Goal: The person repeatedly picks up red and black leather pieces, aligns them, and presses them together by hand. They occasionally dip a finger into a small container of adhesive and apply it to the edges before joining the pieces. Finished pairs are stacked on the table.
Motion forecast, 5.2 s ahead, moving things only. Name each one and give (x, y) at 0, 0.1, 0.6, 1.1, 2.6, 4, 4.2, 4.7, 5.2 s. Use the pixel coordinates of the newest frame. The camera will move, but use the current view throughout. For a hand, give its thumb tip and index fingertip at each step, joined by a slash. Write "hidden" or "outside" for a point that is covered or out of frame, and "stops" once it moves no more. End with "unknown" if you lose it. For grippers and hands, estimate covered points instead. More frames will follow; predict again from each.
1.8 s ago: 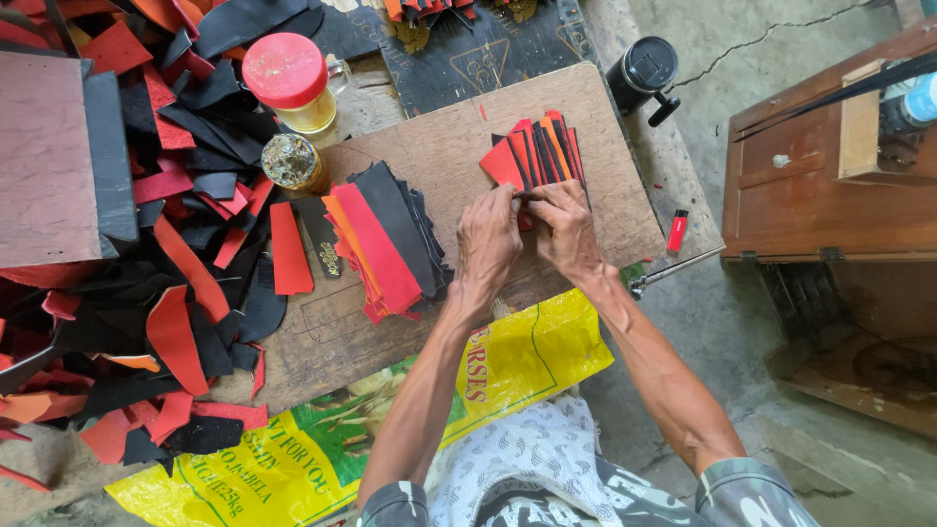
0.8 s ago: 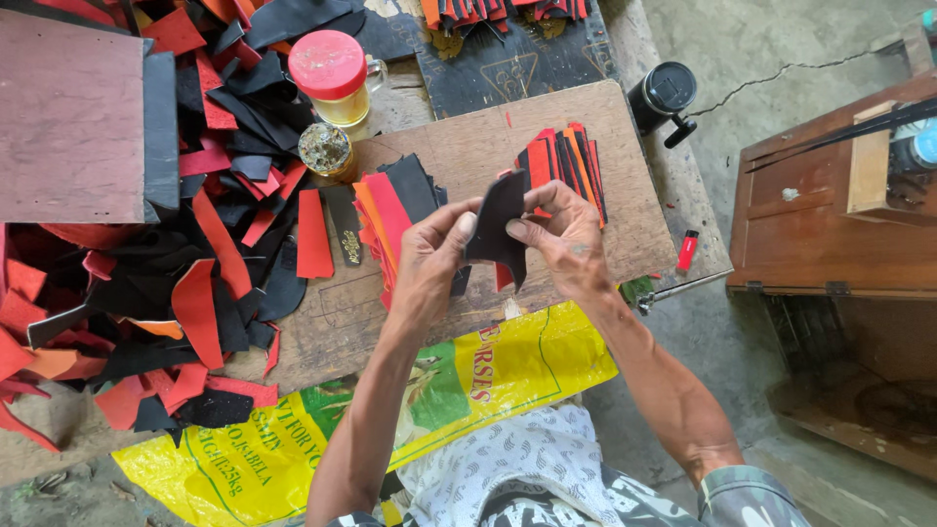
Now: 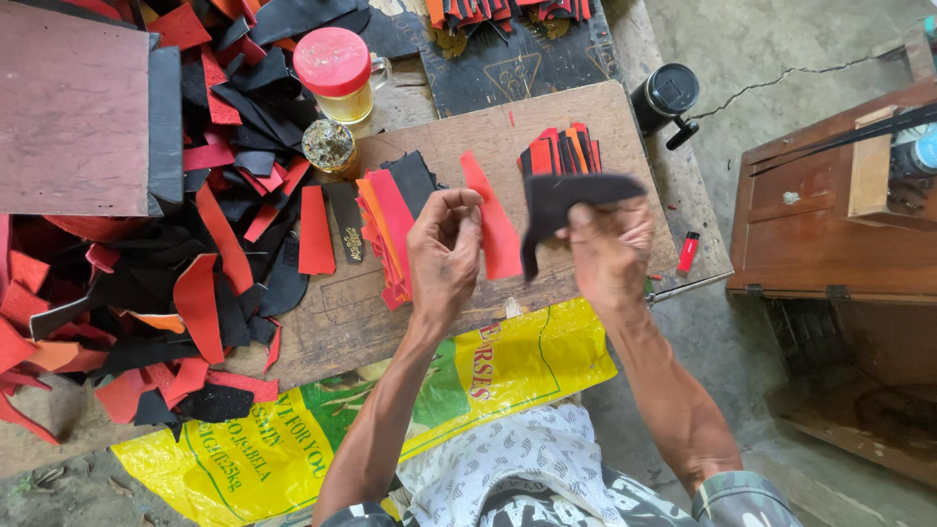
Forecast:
black angular leather piece: (568, 202) (604, 176) (526, 217) (531, 208) (537, 218) (519, 191) (535, 150) (549, 124) (561, 93)
red tapered leather piece: (492, 220) (479, 210) (471, 180) (440, 177) (436, 230) (433, 208) (488, 144) (496, 108) (496, 108)
left hand: (477, 210)/(479, 200) (460, 212)/(472, 198) (507, 217)/(487, 221) (455, 206)/(449, 179) (425, 228)/(397, 182) (409, 197)/(403, 172) (459, 132)/(462, 113) (433, 84)/(446, 85) (355, 166)/(364, 109)
right hand: (576, 216)/(590, 195) (617, 202)/(637, 170) (519, 248)/(527, 212) (520, 261)/(522, 208) (542, 257)/(529, 189) (510, 200)/(512, 153) (520, 160)/(521, 121) (539, 153)/(536, 139) (544, 136)/(544, 115)

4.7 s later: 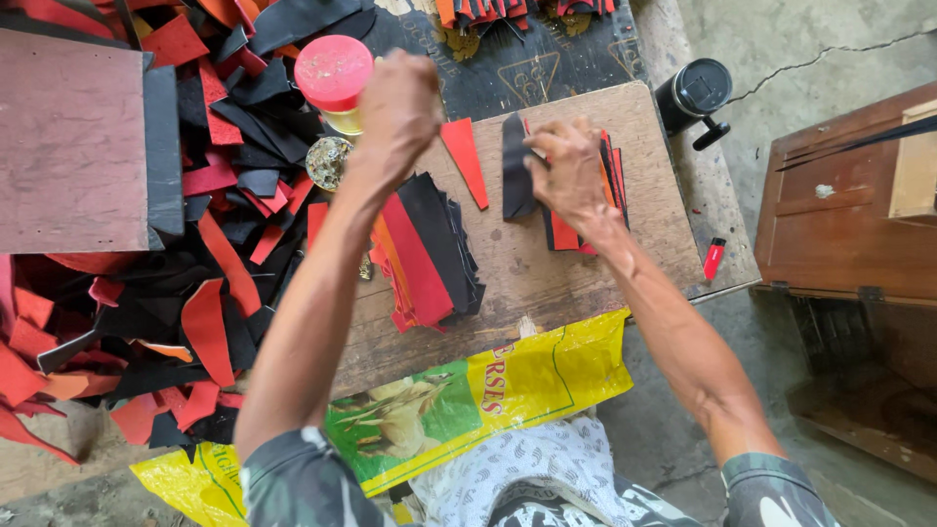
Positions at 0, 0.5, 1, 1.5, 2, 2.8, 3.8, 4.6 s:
red tapered leather piece: (464, 158) (464, 158) (464, 158) (464, 158) (456, 159) (468, 162) (482, 190) (537, 212)
small glass glue jar: (335, 170) (328, 169) (551, 232) (535, 250) (515, 267) stops
glue-crusted yellow jar lid: (329, 161) (319, 163) (550, 218) (307, 207) hidden hidden (349, 209) (349, 209)
left hand: (413, 91)/(428, 91) (331, 189)/(337, 128) (575, 255)/(569, 187) (338, 212)/(307, 168) (441, 138)/(428, 118) (453, 158)/(436, 129) (476, 177)/(460, 158) (526, 199)/(528, 157)
right hand: (530, 159)/(526, 145) (532, 146)/(530, 125) (543, 269)/(478, 203) (509, 279)/(525, 225) (543, 300)/(524, 272) (561, 297)/(543, 286) (569, 300)/(543, 282) (593, 209)/(598, 168)

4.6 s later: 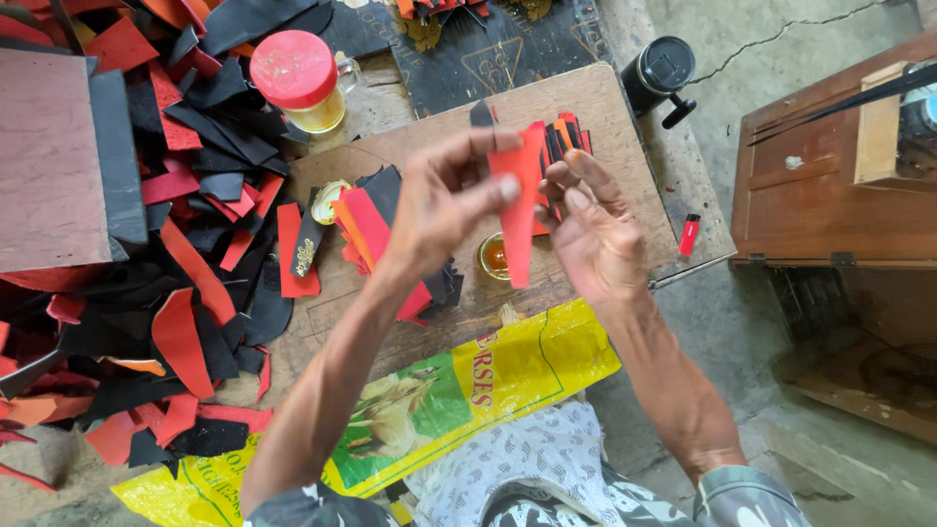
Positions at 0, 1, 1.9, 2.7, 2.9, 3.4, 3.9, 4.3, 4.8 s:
red tapered leather piece: (518, 198) (520, 241) (492, 208) (470, 189) (469, 189) (474, 192) (463, 181) (470, 186) (453, 180)
left hand: (510, 188)/(510, 146) (526, 255)/(513, 181) (517, 241)/(475, 141) (497, 226)/(437, 125) (498, 229)/(439, 126) (506, 233)/(446, 125) (499, 218)/(427, 120) (502, 228)/(440, 122) (489, 217)/(418, 117)
right hand: (577, 197)/(580, 155) (549, 216)/(541, 179) (537, 247)/(525, 225) (554, 264)/(527, 267) (544, 266)/(527, 235) (542, 279)/(529, 209) (540, 288)/(525, 226) (538, 269)/(521, 214) (551, 263)/(515, 238)

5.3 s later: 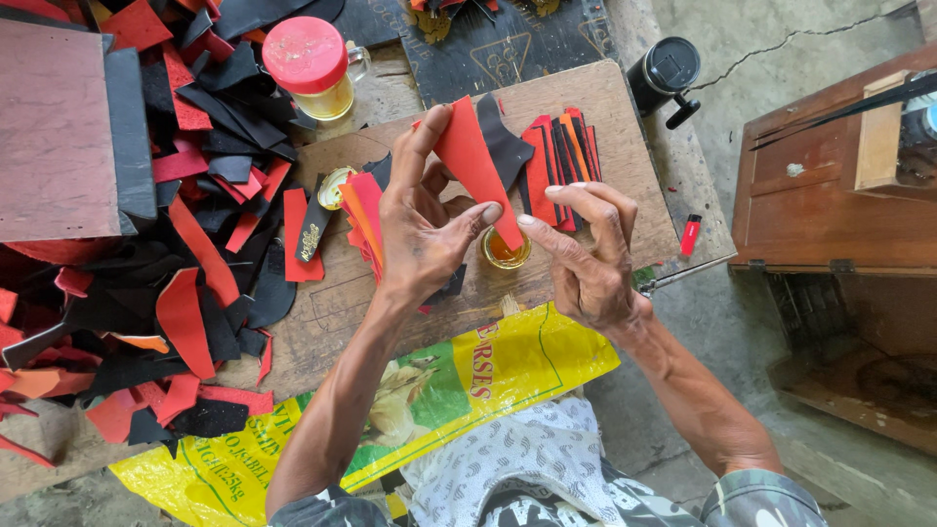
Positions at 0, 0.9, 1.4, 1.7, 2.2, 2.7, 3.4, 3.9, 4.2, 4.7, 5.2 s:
red tapered leather piece: (476, 165) (492, 197) (509, 225) (488, 166) (512, 200) (516, 184) (472, 134) (459, 150) stops
glue-crusted yellow jar lid: (338, 189) (338, 189) (338, 189) (338, 189) (338, 189) (338, 189) (338, 189) (338, 189) (338, 189) (308, 176) (513, 238)
left hand: (509, 215)/(443, 105) (493, 218)/(468, 136) (508, 239)/(499, 156) (499, 190)/(463, 102) (508, 225)/(496, 139) (509, 207)/(524, 135) (449, 123)/(466, 97) (412, 91)/(423, 72) (308, 232)/(279, 193) (311, 194)/(301, 182) (492, 250)/(498, 225)
right hand: (562, 240)/(525, 220) (577, 227)/(544, 205) (556, 202)/(541, 137) (529, 269)/(514, 201) (549, 210)/(530, 164) (600, 187)/(564, 153) (599, 205)/(597, 156) (582, 215)/(572, 176) (566, 227)/(553, 190) (565, 240)/(541, 203) (542, 288)/(532, 230)

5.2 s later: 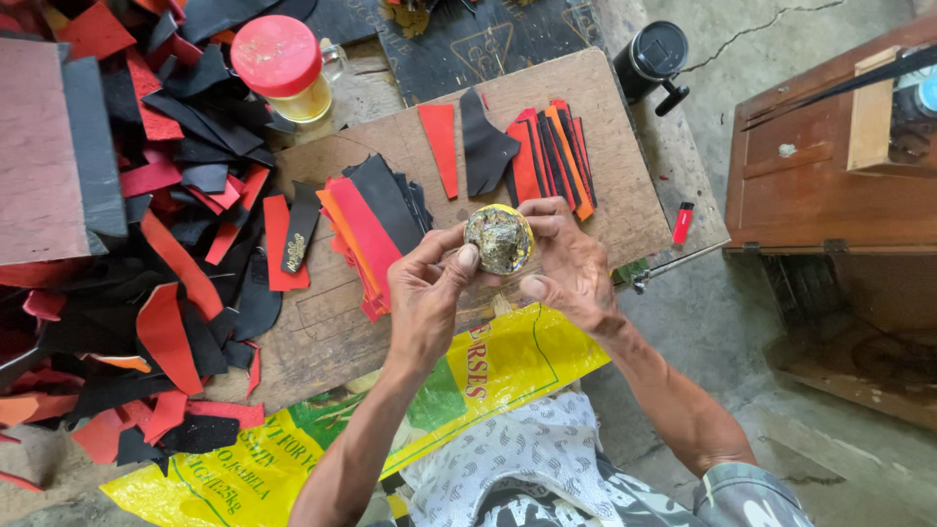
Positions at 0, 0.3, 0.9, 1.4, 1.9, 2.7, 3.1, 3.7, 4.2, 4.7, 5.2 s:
black angular leather piece: (485, 145) (485, 145) (485, 145) (485, 145) (485, 145) (485, 145) (485, 145) (473, 112) (469, 91) stops
red tapered leather piece: (439, 145) (439, 145) (439, 145) (439, 145) (439, 145) (439, 145) (439, 145) (439, 145) (438, 118) (434, 111) (434, 111)
small glass glue jar: (500, 246) (500, 246) (492, 248) (509, 304) (527, 347) (478, 384) (351, 376) (326, 333) (306, 315) (304, 300) (304, 300)
glue-crusted yellow jar lid: (498, 239) (516, 250) (490, 240) (532, 276) (539, 322) (493, 386) (349, 362) (324, 327) (301, 309) (296, 301) (296, 301)
fanned stack of red, black and orange leather pieces: (550, 160) (550, 160) (550, 160) (550, 160) (550, 160) (550, 160) (550, 160) (550, 160) (550, 160) (548, 179) (545, 200)
left hand: (478, 251)/(484, 224) (492, 265)/(488, 244) (459, 324)/(435, 292) (537, 336)/(484, 281) (540, 365)/(548, 345) (510, 388)/(483, 343) (402, 358)/(360, 340) (366, 318)/(314, 311) (347, 302)/(280, 295) (442, 345)/(429, 336) (533, 264)/(537, 227)
right hand: (530, 288)/(517, 229) (533, 265)/(525, 232) (489, 265)/(471, 205) (521, 314)/(506, 241) (560, 321)/(515, 302) (504, 439)/(504, 377) (480, 353)/(494, 334) (506, 138)/(480, 102) (451, 162)/(447, 123) (536, 146)/(548, 88) (545, 164)/(547, 124)

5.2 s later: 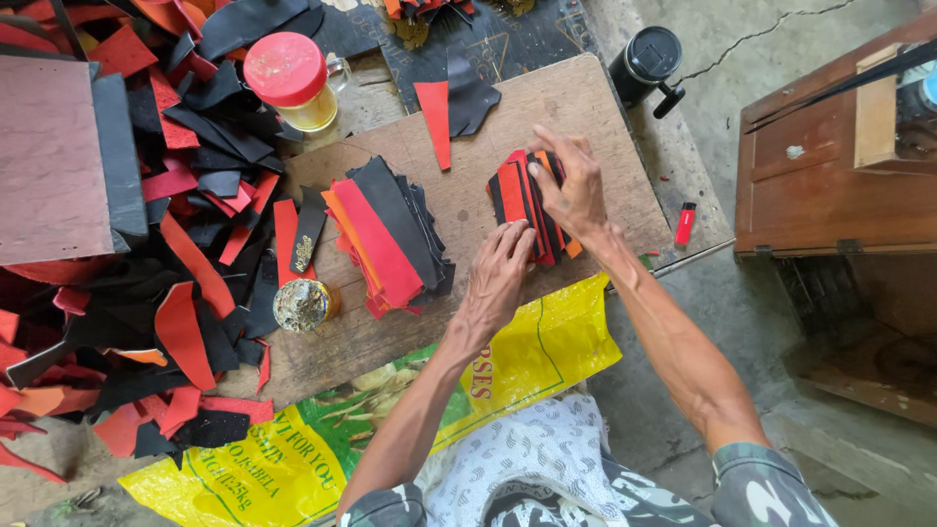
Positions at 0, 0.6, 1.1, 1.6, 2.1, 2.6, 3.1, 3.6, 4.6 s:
black oblong leather piece: hidden hidden (543, 204) (483, 285) (483, 313) (469, 323) (403, 273) (413, 248) (410, 243)
red rectangular leather strip: (512, 193) (510, 195) (531, 219) (476, 230) (485, 265) (494, 301) (489, 231) (461, 236) (456, 230)
left hand: (528, 268)/(531, 231) (510, 244)/(511, 214) (516, 249)/(508, 209) (475, 263)/(462, 230) (486, 328)/(473, 270) (458, 328)/(437, 317) (429, 290)/(413, 265) (441, 296)/(421, 236) (431, 305)/(413, 226)
right hand: (537, 169)/(537, 130) (524, 131)/(528, 87) (535, 245)/(555, 191) (526, 250)/(522, 207) (502, 284)/(474, 258) (515, 271)/(503, 269) (483, 283)/(498, 203) (472, 288)/(456, 236) (462, 288)/(447, 221)

